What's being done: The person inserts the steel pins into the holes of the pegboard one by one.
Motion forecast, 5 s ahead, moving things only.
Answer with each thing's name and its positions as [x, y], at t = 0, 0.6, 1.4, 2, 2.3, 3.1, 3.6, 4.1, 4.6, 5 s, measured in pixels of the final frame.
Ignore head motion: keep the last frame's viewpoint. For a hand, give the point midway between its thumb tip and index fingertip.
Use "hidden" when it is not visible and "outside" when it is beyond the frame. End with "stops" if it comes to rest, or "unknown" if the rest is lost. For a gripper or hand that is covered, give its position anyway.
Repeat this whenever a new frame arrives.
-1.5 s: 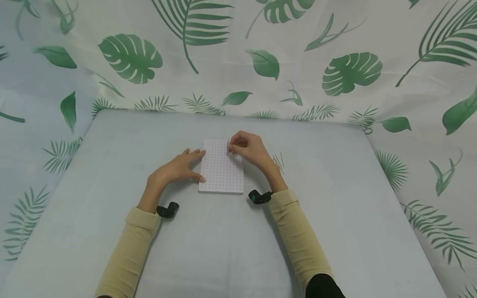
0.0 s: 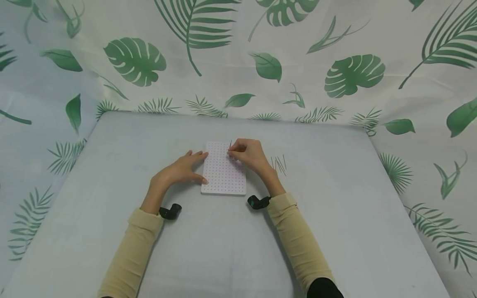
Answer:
right hand: [238, 153] [238, 155] [259, 155] [277, 158] [281, 160] [281, 164] [285, 160] [283, 157] [278, 155] [273, 154]

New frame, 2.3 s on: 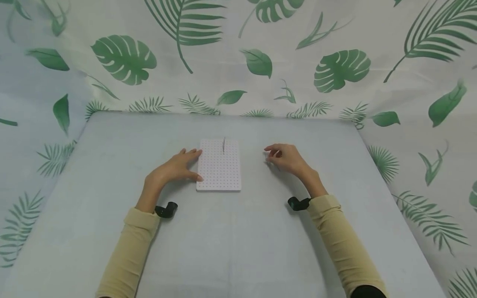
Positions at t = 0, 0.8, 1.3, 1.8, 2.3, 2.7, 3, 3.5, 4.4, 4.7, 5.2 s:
thin steel pin: hidden [266, 159] [269, 159] [267, 157] [262, 156] [257, 154] [253, 153] [244, 152] [231, 151] [227, 151] [223, 152]
right hand: [274, 155] [274, 159] [277, 155] [276, 153] [271, 151] [266, 150] [262, 149] [253, 147] [240, 148] [236, 147] [233, 149]

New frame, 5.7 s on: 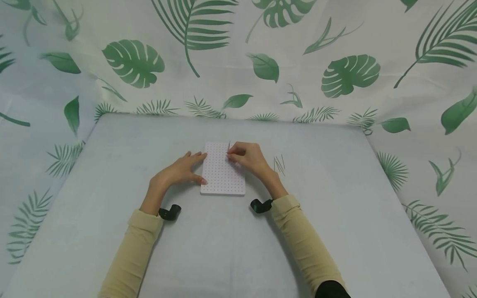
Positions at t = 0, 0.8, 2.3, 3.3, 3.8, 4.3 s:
right hand: [236, 156] [237, 157] [260, 157] [283, 162] stops

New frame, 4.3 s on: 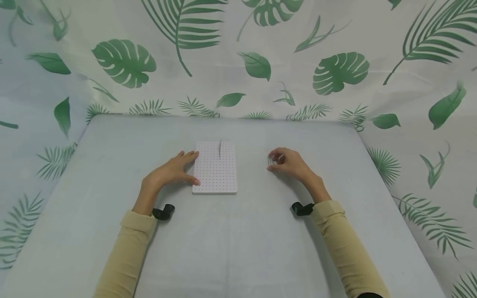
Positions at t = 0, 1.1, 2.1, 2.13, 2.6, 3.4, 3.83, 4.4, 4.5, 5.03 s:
thin steel pin: [268, 161] [262, 155] [247, 151] [246, 151] [241, 150] [233, 147] [227, 145] [224, 145] stops
right hand: [277, 162] [270, 154] [255, 150] [255, 150] [250, 148] [242, 142] [237, 140] [234, 140] stops

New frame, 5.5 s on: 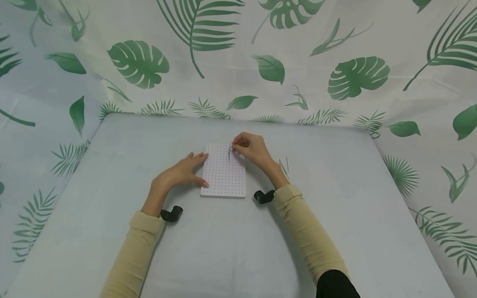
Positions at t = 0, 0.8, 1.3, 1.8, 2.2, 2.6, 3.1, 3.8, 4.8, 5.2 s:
right hand: [241, 146] [243, 146] [249, 146] [263, 151] [270, 152] [281, 152] [289, 155] [296, 161] stops

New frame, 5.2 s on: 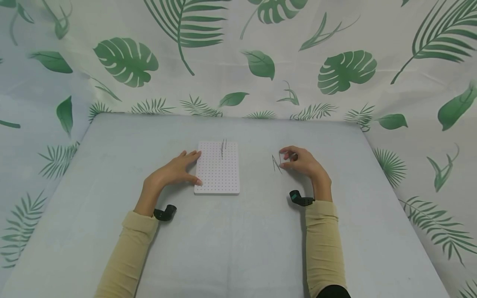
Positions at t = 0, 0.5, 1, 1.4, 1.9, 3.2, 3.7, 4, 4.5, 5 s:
thin steel pin: [280, 158] [282, 157] [282, 154] [281, 153] [272, 151] [243, 149] [233, 148] [229, 147] stops
right hand: [288, 159] [292, 153] [292, 150] [290, 148] [281, 146] [252, 145] [243, 143] [240, 142] [237, 144] [236, 145]

